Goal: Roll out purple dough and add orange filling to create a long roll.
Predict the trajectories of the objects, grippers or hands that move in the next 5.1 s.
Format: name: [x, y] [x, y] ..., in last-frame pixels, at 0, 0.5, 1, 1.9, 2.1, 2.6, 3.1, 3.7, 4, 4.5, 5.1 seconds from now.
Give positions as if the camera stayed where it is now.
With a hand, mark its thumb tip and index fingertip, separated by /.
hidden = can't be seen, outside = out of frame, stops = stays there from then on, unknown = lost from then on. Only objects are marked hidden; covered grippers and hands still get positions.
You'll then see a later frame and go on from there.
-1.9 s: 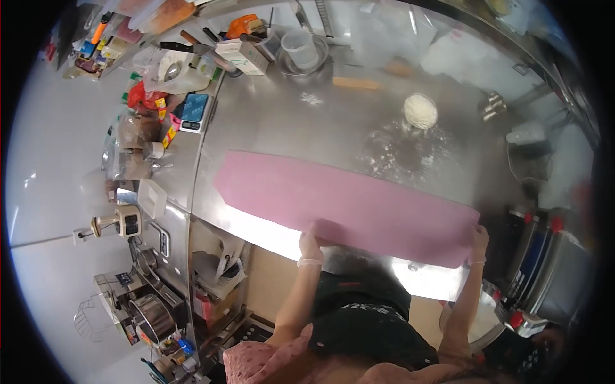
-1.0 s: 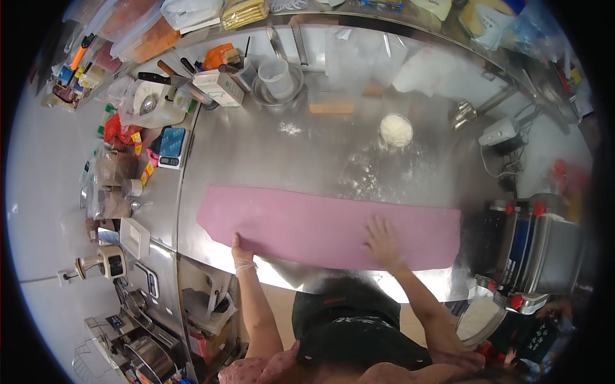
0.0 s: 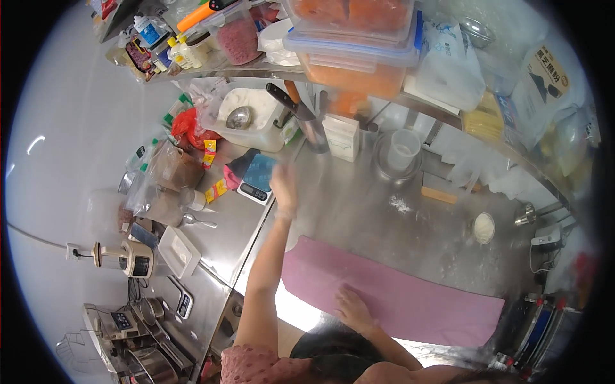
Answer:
white plastic rolling pin: hidden hidden hidden hidden [280, 92] [214, 138] [316, 282] [323, 280] [324, 279] [333, 264] [324, 276]
black-handled knife: [286, 101] [285, 100] [300, 103] [329, 108] [329, 109] [324, 107] [318, 104] stops
left hand: [293, 166]/[286, 160] [277, 109]/[273, 92] [302, 96]/[304, 91] [307, 105]/[303, 98] [292, 101]/[286, 93] [158, 155]/[161, 149] [285, 271]/[285, 263] [308, 279]/[297, 253] [313, 271]/[302, 244] [318, 255]/[311, 230] [323, 246]/[315, 220]
right hand: [338, 312]/[337, 296] [398, 299]/[395, 294] [320, 126]/[335, 105] [321, 109]/[331, 109] [322, 105]/[332, 110] [315, 118]/[328, 107] [349, 296]/[350, 285] [338, 291]/[357, 272] [341, 282]/[361, 264] [346, 273]/[360, 254] [345, 280]/[355, 265]

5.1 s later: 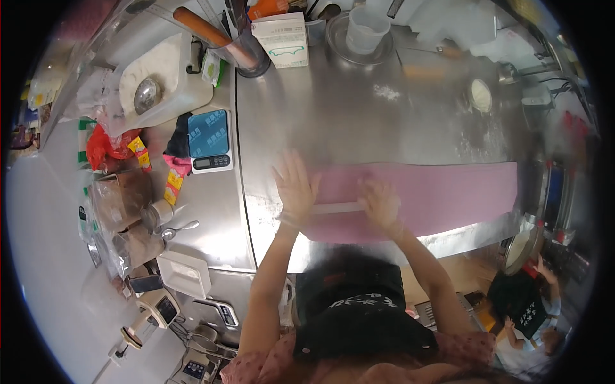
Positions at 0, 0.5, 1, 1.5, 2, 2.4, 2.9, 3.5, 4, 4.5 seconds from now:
white plastic rolling pin: [338, 207] [343, 229] [367, 229] [413, 196] [411, 181] [415, 200] [413, 226] [458, 201] [460, 169] [460, 200]
left hand: [319, 176]/[295, 153] [323, 223]/[304, 200] [338, 234]/[343, 221] [395, 190]/[378, 164] [397, 178]/[383, 149] [394, 178]/[379, 152] [394, 230]/[383, 208] [437, 209]/[441, 190] [446, 149]/[435, 123] [438, 191]/[431, 171]
right hand: [361, 200]/[363, 178] [364, 218]/[375, 193] [397, 234]/[390, 220] [425, 188]/[437, 164] [424, 186]/[427, 167] [434, 184]/[439, 165] [432, 224]/[438, 204] [471, 207]/[473, 192] [468, 148]/[480, 128] [474, 188]/[480, 170]

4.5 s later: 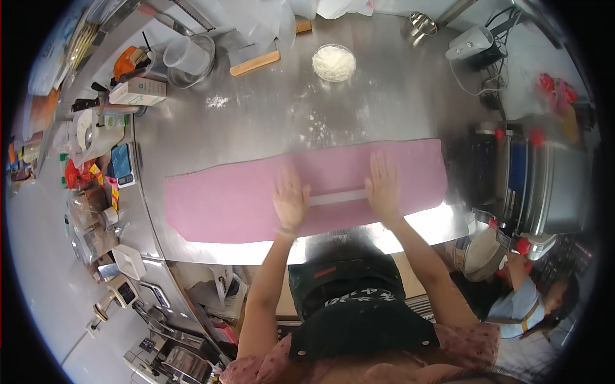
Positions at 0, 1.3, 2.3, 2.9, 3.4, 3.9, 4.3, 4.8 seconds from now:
white plastic rolling pin: [338, 197] [392, 172] [397, 211] [397, 188] [395, 182] [340, 185] [341, 172] [342, 196]
left hand: [309, 188]/[289, 166] [371, 167]/[352, 138] [374, 212]/[357, 186] [376, 196]/[366, 171] [378, 185]/[361, 160] [321, 191]/[297, 172] [322, 168]/[298, 143] [325, 213]/[312, 189]
right hand: [366, 180]/[372, 156] [409, 158]/[420, 131] [413, 192]/[422, 167] [413, 186]/[416, 165] [413, 175]/[419, 152] [360, 190]/[358, 167] [355, 164]/[363, 136] [368, 205]/[370, 184]

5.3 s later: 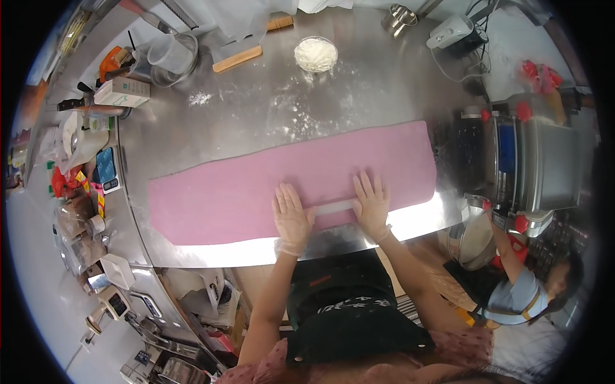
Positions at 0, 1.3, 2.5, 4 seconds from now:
white plastic rolling pin: [332, 207] [395, 196] [379, 148] [245, 172]
left hand: [312, 202]/[288, 180] [373, 195]/[359, 166] [353, 133]/[334, 106] [238, 164]/[213, 143]
right hand: [354, 195]/[358, 172] [415, 176]/[424, 155] [402, 118]/[414, 98] [269, 166]/[270, 137]

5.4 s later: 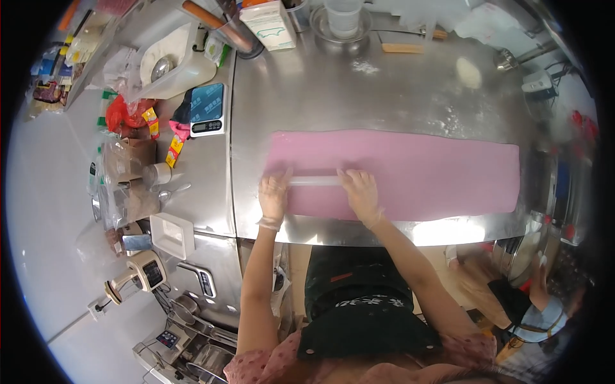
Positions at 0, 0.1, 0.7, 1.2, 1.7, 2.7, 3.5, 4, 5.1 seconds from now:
white plastic rolling pin: [315, 180] [310, 178] [307, 198] [317, 192] [319, 138] [420, 165] [415, 114] [419, 99] [419, 99]
left hand: [288, 190]/[293, 171] [286, 183]/[288, 163] [297, 204]/[279, 176] [295, 200]/[290, 177] [303, 117]/[283, 93] [394, 183]/[390, 151] [395, 186]/[392, 156] [280, 157]/[261, 143] [323, 185]/[300, 168]
right hand: [348, 187]/[341, 172] [341, 183]/[339, 167] [340, 198]/[345, 174] [352, 203]/[348, 182] [346, 117]/[359, 93] [435, 181]/[437, 160] [434, 131]/[432, 115] [372, 173]/[378, 150] [426, 167]/[442, 148]

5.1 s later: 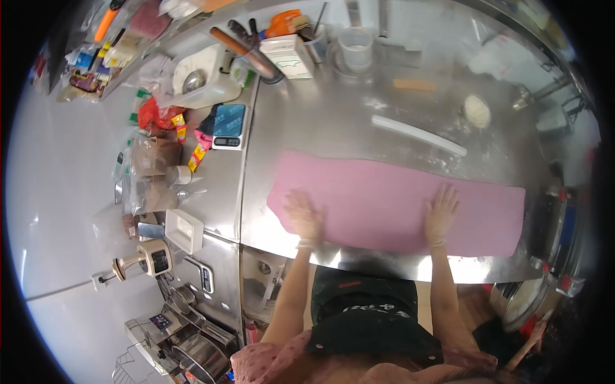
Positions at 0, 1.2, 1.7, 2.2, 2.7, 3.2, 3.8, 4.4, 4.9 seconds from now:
blue-clipped plastic container of nuts: hidden hidden hidden hidden hidden hidden [271, 153] [286, 109] [227, 109]
left hand: [324, 208]/[305, 190] [305, 182]/[297, 159] [319, 196]/[308, 171] [316, 199]/[302, 174] [265, 152]/[258, 131] [250, 145]/[245, 124] [248, 145]/[291, 125] [284, 125]/[310, 117] outside
right hand: [426, 203]/[444, 186] [322, 191]/[324, 172] [331, 209]/[338, 185] [333, 209]/[342, 184] unknown

